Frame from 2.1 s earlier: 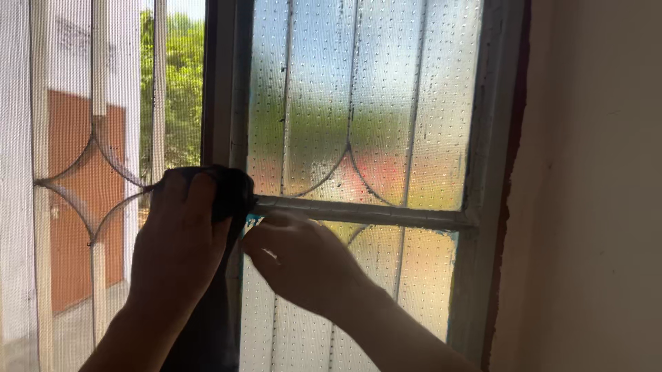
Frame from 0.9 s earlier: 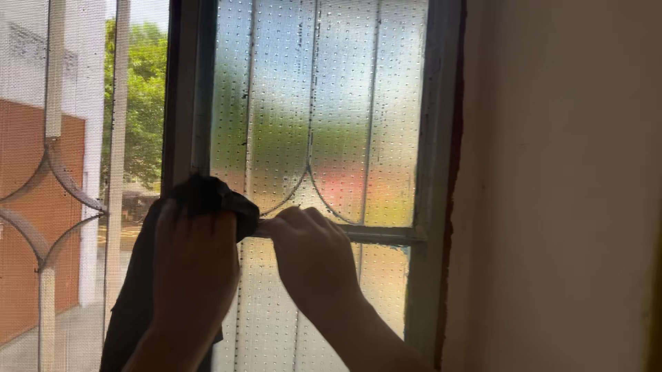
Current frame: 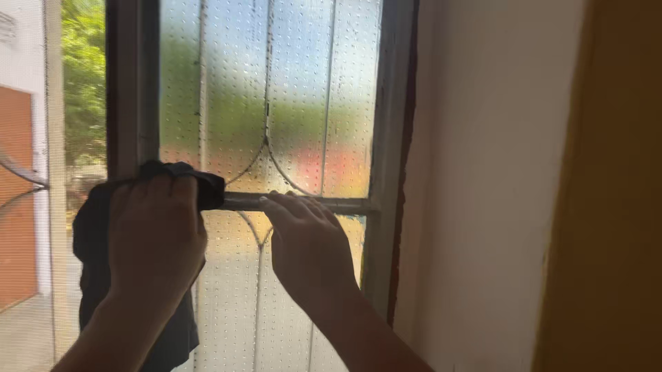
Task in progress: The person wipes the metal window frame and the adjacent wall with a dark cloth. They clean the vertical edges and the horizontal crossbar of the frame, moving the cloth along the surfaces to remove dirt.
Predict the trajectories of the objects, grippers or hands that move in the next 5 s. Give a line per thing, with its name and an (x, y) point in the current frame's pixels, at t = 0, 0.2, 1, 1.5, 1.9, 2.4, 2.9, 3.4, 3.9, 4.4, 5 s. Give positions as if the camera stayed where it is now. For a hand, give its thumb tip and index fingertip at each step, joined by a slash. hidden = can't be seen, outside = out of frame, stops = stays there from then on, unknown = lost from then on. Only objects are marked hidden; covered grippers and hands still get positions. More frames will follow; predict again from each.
dark cloth: (134, 248) (148, 252) (156, 257) (161, 263) (268, 286) (194, 230) (379, 275) (351, 279) (310, 280) (338, 293) (189, 282)
left hand: (190, 210)/(189, 196) (232, 215)/(234, 198) (144, 199)/(133, 184) (162, 211)/(129, 177) (263, 226)/(268, 204) (219, 205)/(224, 193) (378, 202)/(379, 194) (378, 212)/(384, 201) (321, 216)/(337, 197) (350, 226)/(360, 211) (210, 227)/(221, 203)
right hand: (278, 223)/(267, 201) (298, 230)/(283, 200) (335, 237)/(308, 206) (339, 240)/(312, 210) (339, 242)/(315, 211) (365, 239)/(365, 208) (395, 214)/(392, 187) (410, 223)/(409, 186) (393, 244)/(381, 203) (379, 238)/(373, 207) (328, 238)/(305, 211)

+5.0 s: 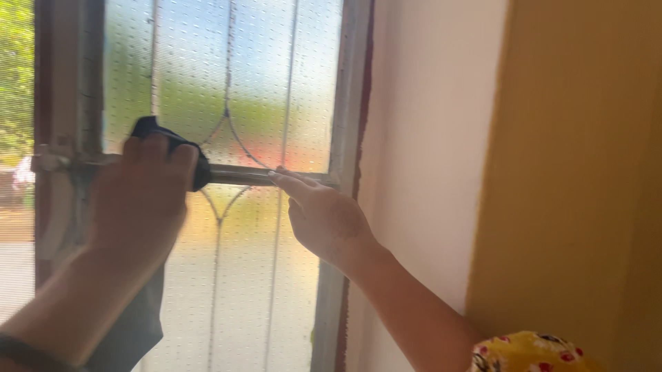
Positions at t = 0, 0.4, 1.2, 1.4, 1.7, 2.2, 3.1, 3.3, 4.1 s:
dark cloth: (150, 243) (169, 251) (152, 242) (208, 232) (218, 277) (270, 282) (340, 232) (330, 220) (329, 162)
left hand: (172, 187)/(185, 163) (160, 187)/(179, 155) (151, 207)/(120, 177) (220, 208)/(206, 180) (232, 218)/(238, 194) (288, 211)/(294, 194) (353, 166)/(346, 144) (339, 172)/(344, 134) (304, 159)/(302, 122)
right hand: (296, 196)/(273, 173) (265, 199)/(232, 170) (281, 216)/(240, 180) (285, 215)/(242, 182) (313, 218)/(281, 187) (347, 239)/(333, 195) (374, 161)/(405, 129) (347, 169)/(357, 144) (330, 116)/(342, 75)

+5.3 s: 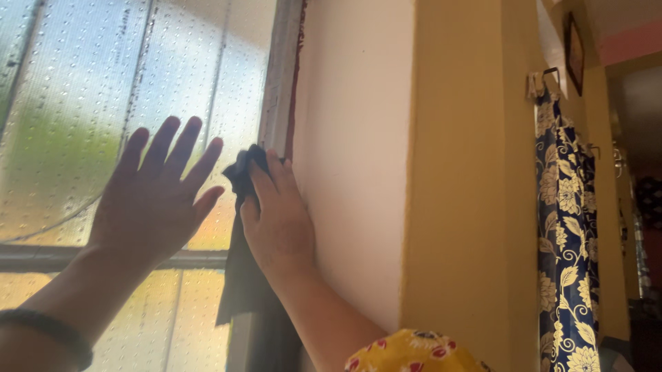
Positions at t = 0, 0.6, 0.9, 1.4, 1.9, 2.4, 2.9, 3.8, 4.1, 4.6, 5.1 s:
dark cloth: (246, 253) (238, 251) (246, 255) (254, 236) (234, 284) (255, 226) (248, 295) (249, 269) (246, 252) (237, 257) (229, 268)
left hand: (215, 189)/(214, 137) (214, 186)/(212, 133) (215, 187)/(213, 136) (215, 188)/(214, 135) (216, 189)/(215, 135) (215, 188)/(212, 136) (216, 192)/(215, 138) (214, 192)/(212, 141) (211, 189)/(211, 140) (178, 161)/(164, 105) (165, 176)/(161, 118)
right hand: (249, 201)/(254, 161) (248, 190)/(250, 169) (248, 194)/(247, 172) (248, 169)/(259, 139) (239, 233)/(236, 208) (258, 160)/(262, 130) (240, 228)/(231, 209) (238, 200)/(232, 172) (245, 176)/(238, 158) (245, 192)/(239, 172) (208, 200)/(197, 188)

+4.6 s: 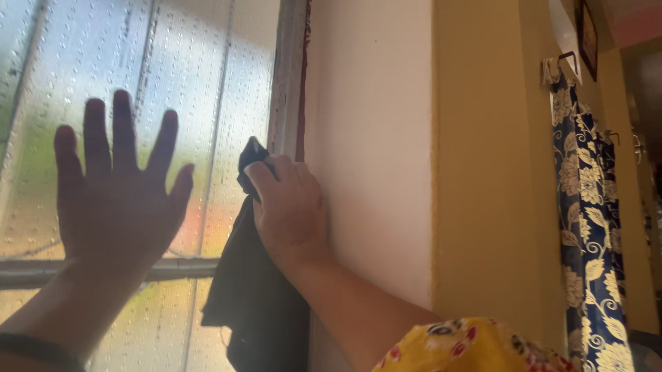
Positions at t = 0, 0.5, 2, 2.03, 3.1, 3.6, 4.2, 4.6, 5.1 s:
dark cloth: (253, 263) (246, 275) (247, 308) (247, 308) (244, 261) (222, 263) (206, 267) (195, 293) (192, 263)
left hand: (187, 164)/(170, 105) (175, 181)/(168, 120) (183, 180)/(172, 117) (184, 180)/(172, 117) (188, 185)/(180, 122) (104, 172)/(104, 100) (105, 168)/(101, 102) (101, 170)/(102, 100) (91, 185)/(111, 145)
right hand: (259, 194)/(251, 174) (221, 205)/(209, 192) (228, 242)/(211, 236) (228, 245)/(210, 240) (249, 186)/(234, 161) (211, 169)/(205, 155) (187, 182)/(183, 167) (177, 233)/(159, 224) (176, 193)/(172, 155)

